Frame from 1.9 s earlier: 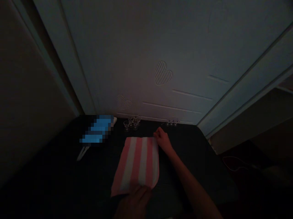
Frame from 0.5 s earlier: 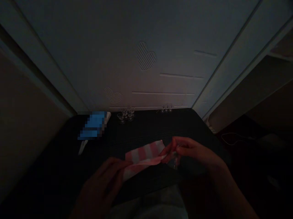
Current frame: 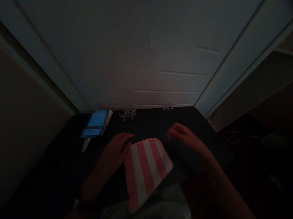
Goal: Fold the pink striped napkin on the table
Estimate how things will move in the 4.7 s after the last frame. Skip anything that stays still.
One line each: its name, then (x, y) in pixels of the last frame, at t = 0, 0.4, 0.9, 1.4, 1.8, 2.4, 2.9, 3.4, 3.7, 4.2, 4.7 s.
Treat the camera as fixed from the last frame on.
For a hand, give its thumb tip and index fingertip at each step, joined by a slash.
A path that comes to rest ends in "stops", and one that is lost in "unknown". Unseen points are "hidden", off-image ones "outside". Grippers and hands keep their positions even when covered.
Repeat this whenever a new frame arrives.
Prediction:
pink and white striped napkin: (145, 169) (147, 169) (138, 164) (145, 150) stops
small clear stemmed glass: (169, 139) (178, 169) (166, 161) (168, 129) (151, 135) hidden hidden hidden hidden hidden (138, 156)
left hand: (131, 143)/(134, 136) (143, 143)/(144, 144) (123, 141)/(122, 142) (120, 154)/(120, 152) (124, 161)/(128, 152) (122, 163)/(128, 155) (121, 164)/(128, 155) (120, 164)/(128, 155) (119, 165)/(128, 156) (117, 165)/(128, 155) (114, 182)/(131, 166)
right hand: (170, 131)/(169, 134) (178, 161)/(175, 164) (165, 154)/(168, 156) (167, 122)/(169, 127) (148, 135)/(150, 137) (127, 147)/(127, 145) (157, 128)/(159, 129) (126, 147)/(125, 146) (129, 147)/(126, 145) (158, 130)/(157, 129) (138, 155)/(139, 153)

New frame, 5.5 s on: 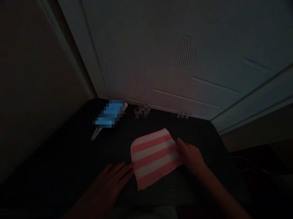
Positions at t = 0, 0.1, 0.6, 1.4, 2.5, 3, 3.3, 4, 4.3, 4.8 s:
small clear stemmed glass: hidden hidden hidden (190, 157) (160, 155) (145, 154) (173, 145) (171, 144) (159, 152) (164, 147)
left hand: (117, 182)/(135, 172) (117, 183)/(135, 172) (127, 199)/(143, 188) (119, 202)/(141, 190) (140, 173)/(144, 159) (140, 173)/(144, 156) (139, 173)/(143, 155) (140, 172)/(144, 154) (140, 172)/(143, 154) (139, 167)/(143, 153)
right hand: (176, 150)/(175, 148) (180, 150)/(180, 149) (151, 184)/(150, 185) (193, 158)/(194, 160) (161, 156)/(161, 158) (148, 155)/(146, 156) (173, 145)/(171, 146) (171, 143)/(170, 143) (160, 154)/(159, 153) (164, 150)/(164, 150)

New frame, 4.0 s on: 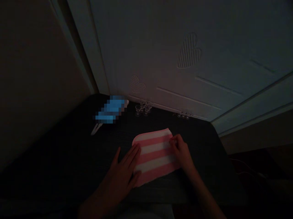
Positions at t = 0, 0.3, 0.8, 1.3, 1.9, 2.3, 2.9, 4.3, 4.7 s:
small clear stemmed glass: (171, 144) (159, 150) (164, 145) (161, 147) (153, 141) (154, 142) (153, 143) (158, 141) (159, 141)
left hand: (138, 170)/(143, 152) (138, 170)/(143, 152) (138, 165)/(143, 151) (143, 136)/(144, 137) (147, 131)/(147, 129) (146, 131)/(149, 128) (150, 141)/(150, 127) (150, 138)/(151, 132) (149, 137)/(151, 132)
right hand: (171, 142)/(170, 142) (160, 153)/(159, 151) (163, 149)/(164, 148) (162, 149)/(163, 149) (155, 147)/(155, 145) (156, 144)/(158, 143) (155, 147)/(155, 144) (160, 145)/(162, 140) (159, 145)/(161, 142)

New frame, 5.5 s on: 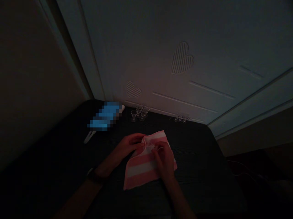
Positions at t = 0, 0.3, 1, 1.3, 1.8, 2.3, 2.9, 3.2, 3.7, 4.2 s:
left hand: (145, 145)/(148, 137) (145, 145)/(147, 137) (145, 143)/(148, 138) (146, 148)/(148, 139) (146, 147)/(147, 139) (146, 144)/(147, 138) (140, 142)/(144, 141) stops

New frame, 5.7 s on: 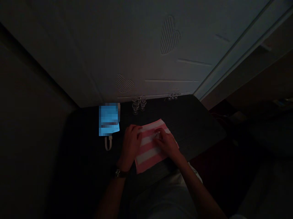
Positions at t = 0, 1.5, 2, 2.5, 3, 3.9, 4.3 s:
small clear stemmed glass: (157, 135) (153, 130) stops
right hand: (157, 139)/(156, 132) (151, 132)/(153, 128) (151, 132)/(153, 128) (151, 132)/(151, 129) stops

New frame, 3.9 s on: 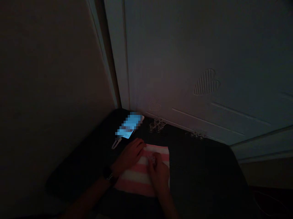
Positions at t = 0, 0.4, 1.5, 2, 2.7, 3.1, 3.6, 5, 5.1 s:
right hand: (152, 160)/(153, 155) (152, 159)/(152, 156) (151, 158)/(152, 156) (152, 158)/(154, 155) (152, 160)/(154, 156) (152, 160)/(155, 155) (153, 160)/(155, 156) (156, 163)/(159, 159) (156, 163)/(159, 159)

